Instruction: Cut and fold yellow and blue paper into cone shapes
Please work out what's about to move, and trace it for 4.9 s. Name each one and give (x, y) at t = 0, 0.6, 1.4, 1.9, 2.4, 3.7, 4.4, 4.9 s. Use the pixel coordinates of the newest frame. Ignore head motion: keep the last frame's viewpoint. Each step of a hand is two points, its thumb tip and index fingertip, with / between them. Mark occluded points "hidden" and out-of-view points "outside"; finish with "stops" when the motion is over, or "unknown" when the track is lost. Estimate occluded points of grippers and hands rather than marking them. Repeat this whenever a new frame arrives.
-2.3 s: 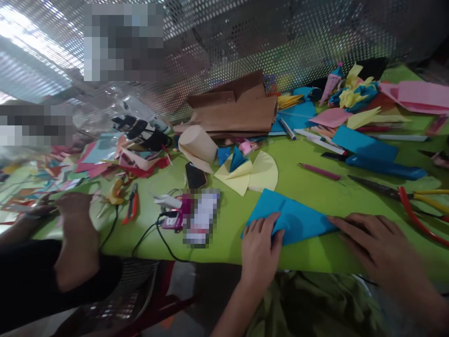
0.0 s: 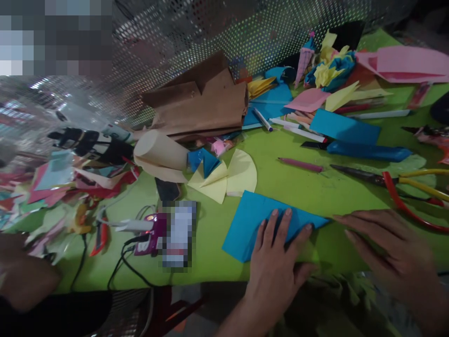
blue paper sheet: (265, 223) (263, 222) (263, 222) (261, 221) (266, 220) (243, 228) (255, 236) (245, 261)
left hand: (314, 264)/(311, 226) (311, 262)/(309, 225) (310, 261)/(309, 224) (314, 266)/(309, 226) (285, 279)/(278, 232) (262, 295)/(263, 261) (238, 298)/(237, 269) (218, 314)/(246, 281)
right hand: (353, 232)/(339, 221) (338, 238)/(321, 224) (341, 242)/(323, 229) (344, 239)/(321, 226) (337, 238)/(318, 227) (329, 240)/(323, 223) (311, 271)/(291, 260) (319, 286)/(292, 306)

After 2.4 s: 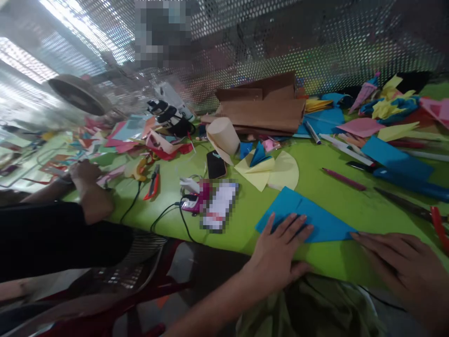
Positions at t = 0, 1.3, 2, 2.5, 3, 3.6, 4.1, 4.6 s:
blue paper sheet: (300, 216) (278, 216) (288, 226) (284, 240) (312, 231) (324, 235) (336, 261) (338, 251)
left hand: (313, 270)/(313, 227) (285, 278)/(293, 248) (263, 272)/(269, 247) (264, 267)/(278, 258) (280, 232)/(285, 235) (277, 221)/(276, 226) (276, 224)/(277, 220) (296, 233)/(297, 206)
right hand: (369, 252)/(351, 236) (362, 250)/(358, 234) (334, 275)/(319, 256) (346, 285)/(329, 283) (351, 238)/(345, 217) (343, 231)/(341, 218) (350, 234)/(351, 224) unknown

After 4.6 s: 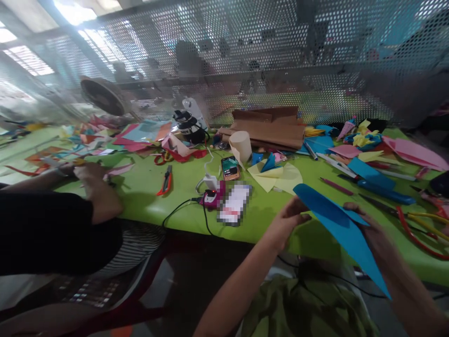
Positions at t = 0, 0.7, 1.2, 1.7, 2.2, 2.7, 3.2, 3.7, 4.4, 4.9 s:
blue paper sheet: (340, 225) (300, 197) (301, 221) (302, 232) (301, 231) (292, 219) stops
left hand: (310, 215)/(308, 198) (298, 208)/(308, 203) (310, 249)/(317, 235) (274, 247)/(292, 231) (276, 244)/(290, 236) (280, 232)/(280, 235) (279, 229)/(277, 234) (278, 228)/(278, 224) (300, 248)/(309, 233) (295, 250)/(304, 233)

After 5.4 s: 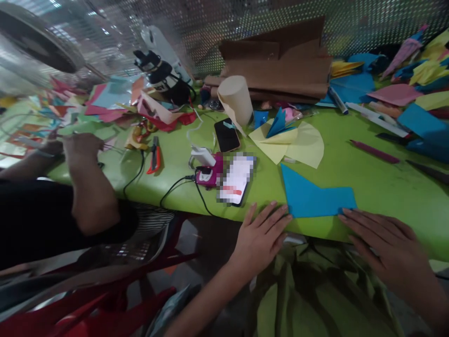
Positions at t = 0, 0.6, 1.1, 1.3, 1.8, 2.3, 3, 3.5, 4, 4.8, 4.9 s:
blue paper sheet: (310, 198) (315, 197) (320, 210) (319, 211) (313, 198) (317, 189) (319, 191) (316, 191) (319, 188) (323, 190) (330, 191)
blue utility knife: (428, 150) (428, 150) (428, 150) (428, 150) (428, 150) (428, 150) outside outside (424, 220) stops
left hand: (283, 232)/(292, 218) (296, 224)/(298, 191) (295, 223)/(304, 207) (294, 223)/(305, 210) (313, 232)/(310, 212) (299, 203)/(303, 174) (313, 216)/(325, 206) (324, 233)/(330, 206) (315, 200)/(309, 205) (309, 194)/(319, 179) (311, 197)/(335, 183)
right hand: (353, 238)/(341, 217) (335, 209)/(331, 183) (364, 234)/(339, 228) (363, 235)/(340, 227) (355, 211)/(351, 194) outside outside outside (428, 230)/(408, 205) (430, 226)/(404, 203) (431, 227)/(404, 203)

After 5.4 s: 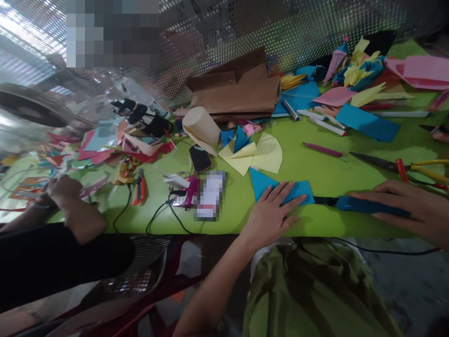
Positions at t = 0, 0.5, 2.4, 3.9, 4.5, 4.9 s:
blue utility knife: (366, 206) (358, 209) (376, 215) (319, 226) (309, 229) (307, 231)
left hand: (299, 218)/(306, 196) (301, 219)/(305, 196) (283, 203)/(287, 181) (279, 199)/(290, 187) stops
right hand: (372, 213)/(350, 194) (366, 218)/(345, 197) (386, 226)/(372, 199) (327, 238)/(315, 215) (315, 239)/(304, 217) (312, 240)/(301, 219)

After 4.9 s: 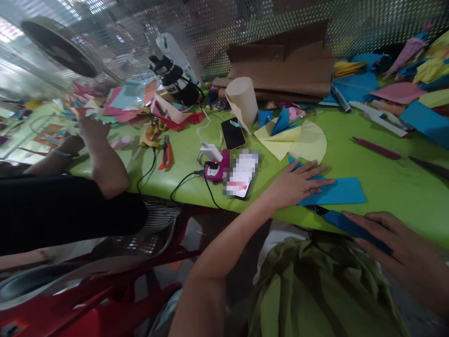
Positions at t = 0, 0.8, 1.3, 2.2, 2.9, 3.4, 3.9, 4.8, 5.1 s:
blue paper sheet: (317, 185) (318, 184) (312, 188) (338, 151) (375, 132) (380, 164) (371, 199) (344, 203) (342, 203)
blue utility knife: (351, 228) (357, 231) outside hidden outside stops
blue paper strip: (344, 191) (344, 190) (331, 196) (409, 151) (441, 149) stops
left hand: (319, 190)/(333, 180) (319, 191)/(333, 180) (319, 195)/(327, 177) (343, 145)/(326, 149) (364, 148)/(345, 121) (370, 184)/(360, 156) (336, 193)/(340, 196) (325, 216)/(324, 198) (328, 225)/(330, 202)
right hand: (356, 238)/(342, 215) (366, 243)/(349, 219) outside outside/(447, 130) (394, 129)/(402, 147) (393, 157)/(408, 173) (396, 192)/(398, 207) (387, 215)/(362, 206) (374, 227)/(360, 216)

